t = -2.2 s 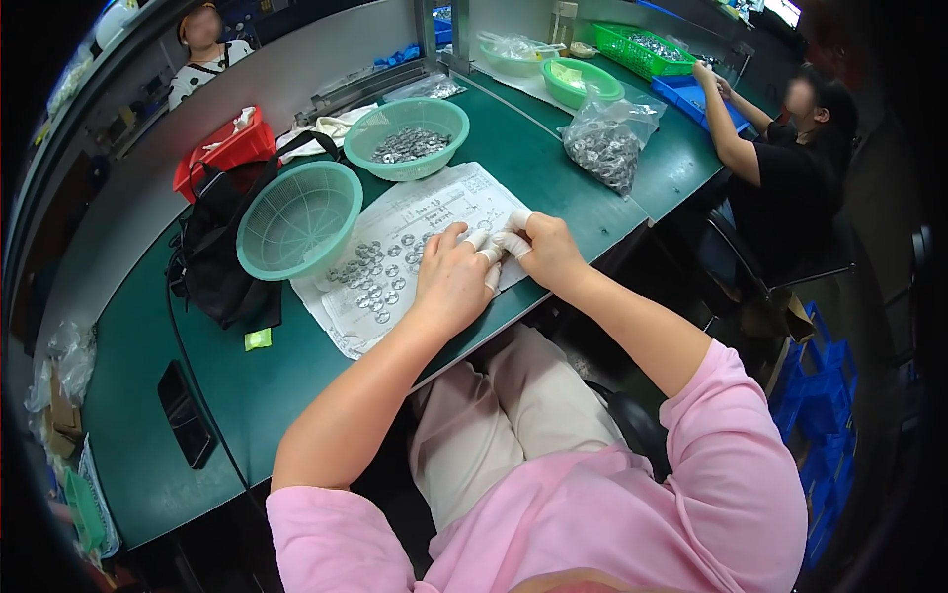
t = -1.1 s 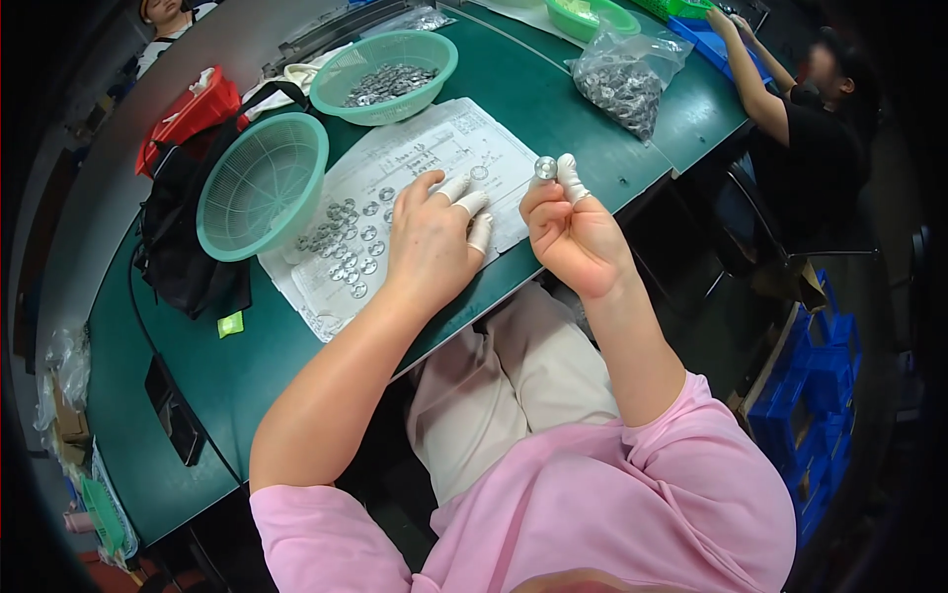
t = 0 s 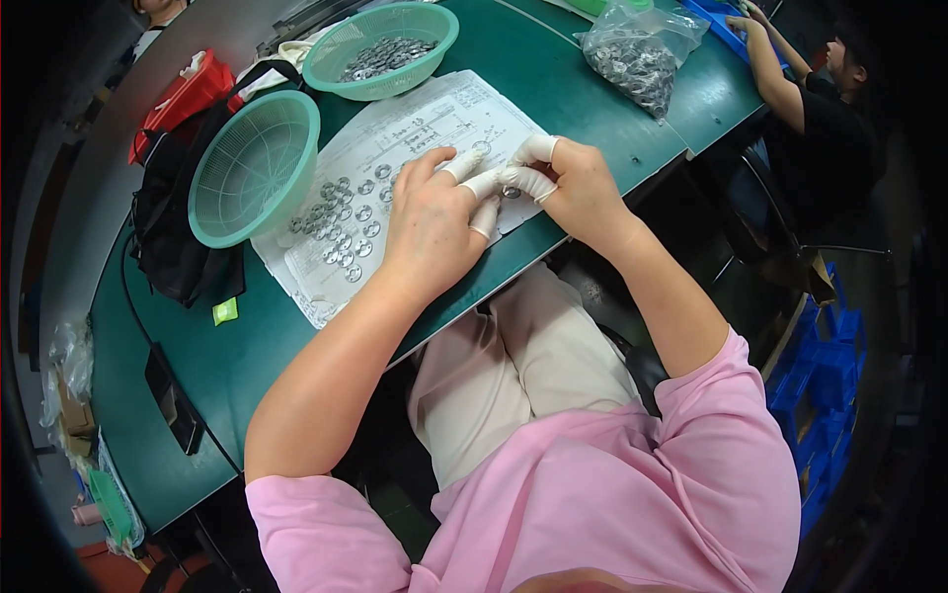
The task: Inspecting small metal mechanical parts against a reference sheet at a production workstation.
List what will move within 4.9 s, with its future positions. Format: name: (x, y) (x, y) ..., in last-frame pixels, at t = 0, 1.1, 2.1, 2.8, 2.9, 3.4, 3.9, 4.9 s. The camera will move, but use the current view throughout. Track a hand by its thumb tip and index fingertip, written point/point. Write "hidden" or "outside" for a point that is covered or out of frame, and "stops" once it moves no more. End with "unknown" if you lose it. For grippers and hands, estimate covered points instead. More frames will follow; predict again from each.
small round metal disc: (511, 190) hidden (533, 147) (544, 140) (530, 152) hidden hidden hidden
left hand: (486, 203)/(491, 176) (504, 212)/(502, 191) (494, 200)/(495, 169) (493, 199)/(490, 172) (492, 199)/(489, 171) (508, 213)/(514, 187) (508, 222)/(508, 195) (500, 208)/(492, 204)
right hand: (508, 174)/(520, 165) (515, 169)/(524, 162) (548, 123)/(541, 140) (566, 119)/(546, 131) (559, 119)/(540, 133) (510, 161)/(517, 156) (500, 170)/(506, 162) (490, 157)/(495, 159)

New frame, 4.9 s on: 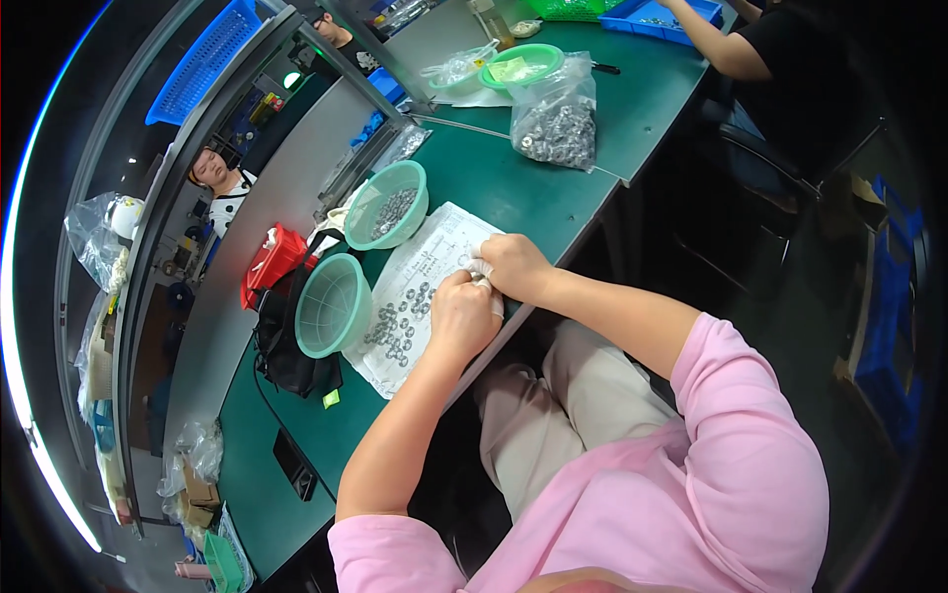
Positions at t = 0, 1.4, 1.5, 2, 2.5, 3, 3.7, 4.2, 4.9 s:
left hand: (493, 294)/(488, 293) (451, 261)/(450, 245) (441, 225)/(439, 212) (509, 71)/(502, 66) (421, 275)/(419, 263) (463, 299)/(458, 286) (469, 298)/(469, 287) (471, 295)/(475, 284) (471, 295)/(473, 279)
right hand: (476, 261)/(482, 260) (463, 224)/(468, 229) (462, 225)/(468, 231) (461, 247)/(471, 252) (470, 233)/(476, 231) (484, 227)/(487, 233) (470, 257)/(473, 255) (476, 269)/(484, 270) (475, 278)/(483, 271)

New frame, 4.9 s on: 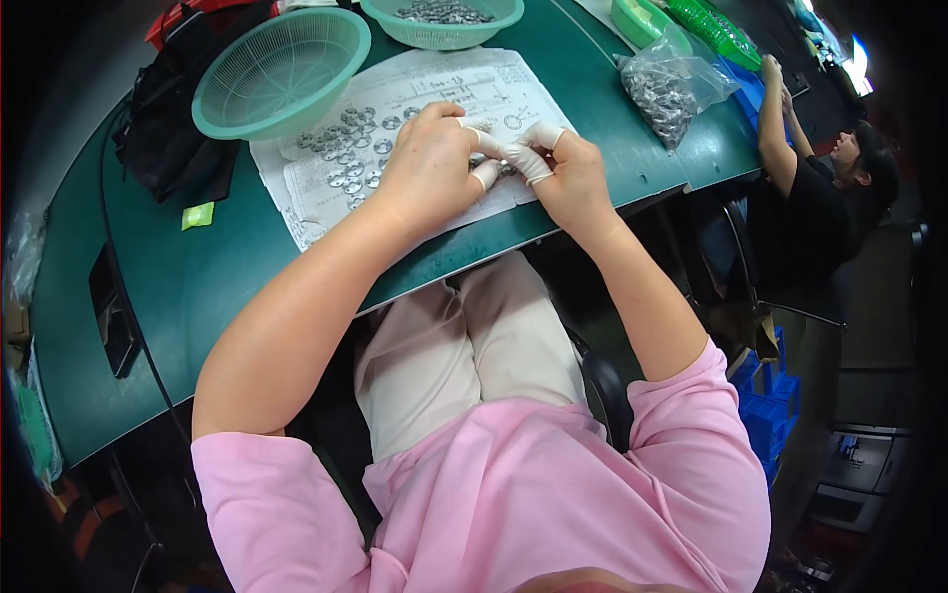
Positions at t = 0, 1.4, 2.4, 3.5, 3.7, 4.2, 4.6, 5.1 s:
left hand: (491, 166)/(501, 150) (487, 155)/(487, 140) (481, 130)/(474, 119) (504, 162)/(507, 145) (487, 153)/(491, 142) (491, 163)/(495, 153) stops
right hand: (508, 151)/(520, 151) (502, 142)/(511, 139) (497, 147)/(506, 149) (530, 114)/(531, 128) (523, 121)/(526, 134) (514, 136)/(521, 142) (511, 138)/(522, 136) (520, 126)/(528, 135)

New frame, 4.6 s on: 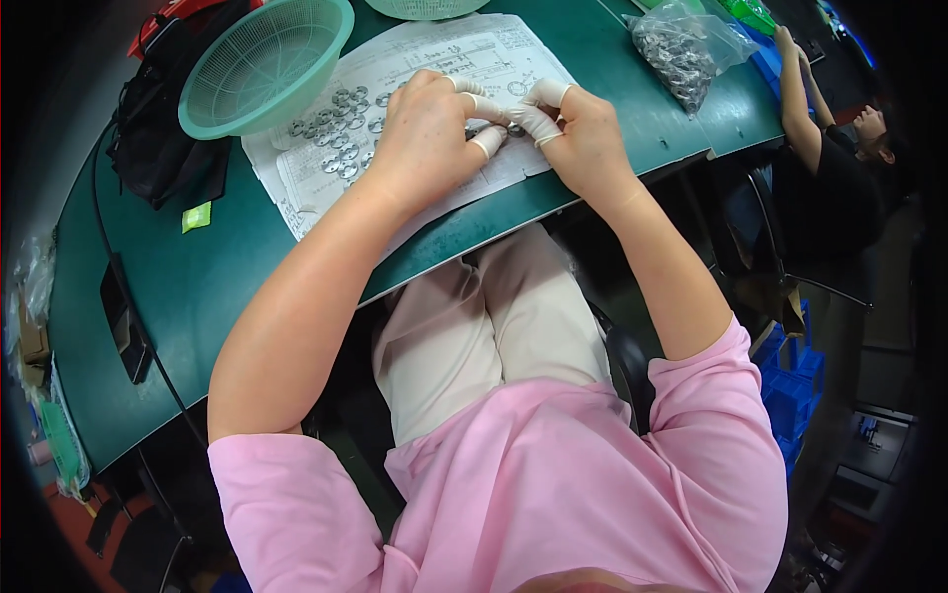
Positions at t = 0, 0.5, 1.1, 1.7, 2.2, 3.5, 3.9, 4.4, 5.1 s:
left hand: (495, 134)/(499, 120) (500, 136)/(505, 124) (496, 134)/(502, 124) (488, 127)/(493, 116) (468, 93)/(465, 78) (487, 126)/(493, 112) (487, 124)/(494, 109) (493, 131)/(497, 118) (487, 127)/(488, 116)
right hand: (515, 108)/(527, 104) (523, 94)/(533, 102) (507, 97)/(517, 101) (510, 99)/(519, 109) (497, 113)/(508, 111) (511, 99)/(516, 105) (502, 99)/(513, 96) (517, 87)/(522, 96) (497, 105)/(504, 94)

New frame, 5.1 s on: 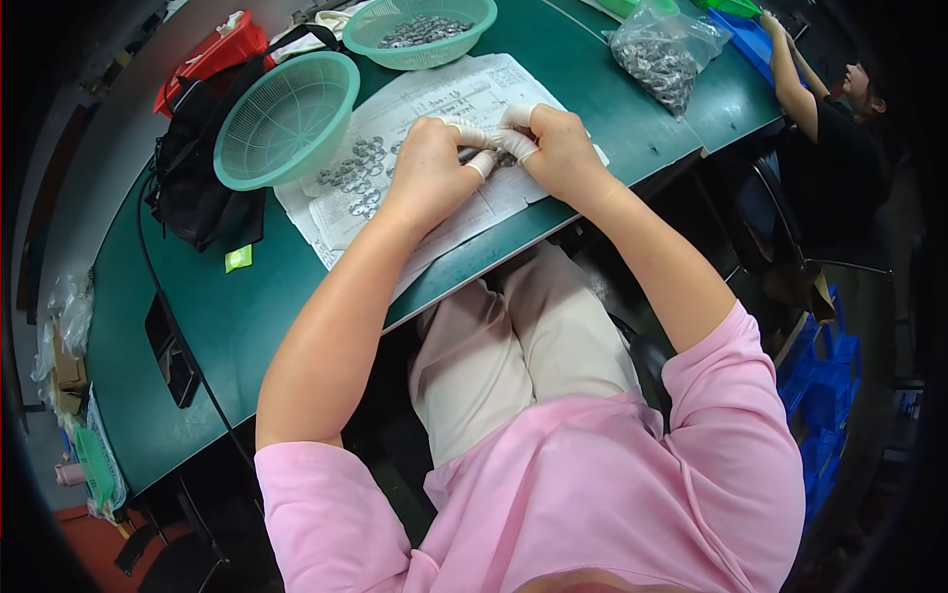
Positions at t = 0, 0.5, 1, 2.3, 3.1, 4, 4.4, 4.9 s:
left hand: (490, 159)/(491, 148) (492, 162)/(492, 149) (479, 150)/(479, 141) (491, 167)/(495, 155) (487, 164)/(491, 150) (486, 163)/(490, 150) (486, 162)/(489, 147) (476, 146)/(478, 135)
right hand: (497, 137)/(502, 126) (500, 133)/(505, 123) (491, 136)/(496, 135) (504, 116)/(513, 118) (496, 136)/(501, 126) (499, 142)/(507, 136) (494, 141)/(504, 133) (493, 131)/(503, 135)

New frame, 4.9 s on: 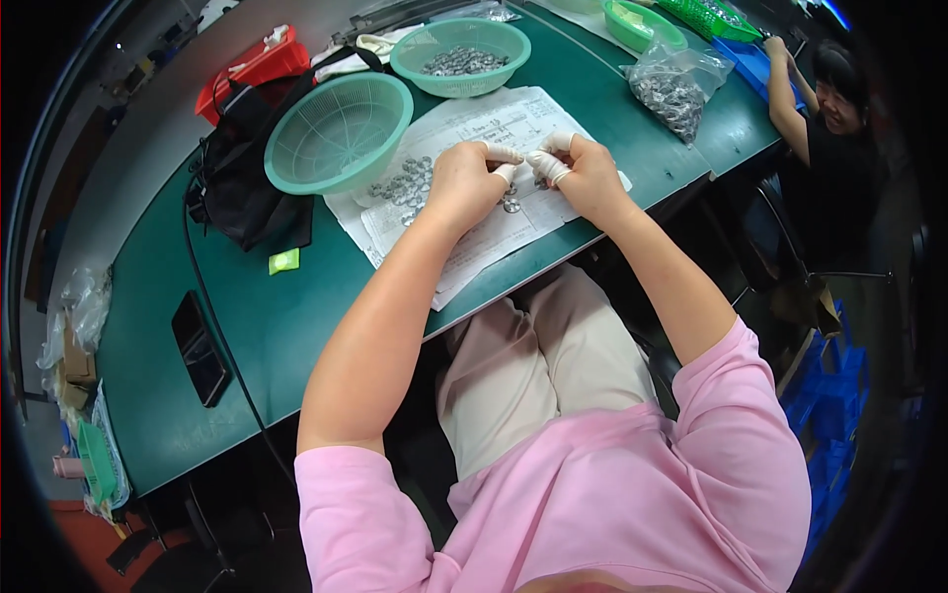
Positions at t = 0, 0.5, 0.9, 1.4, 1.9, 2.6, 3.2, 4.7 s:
left hand: (510, 169)/(511, 160) (506, 168)/(510, 158) (498, 176)/(502, 164) (518, 178)/(518, 171) (518, 182)/(514, 173) (523, 186)/(522, 176) (522, 184)/(515, 175) (524, 190)/(524, 177)

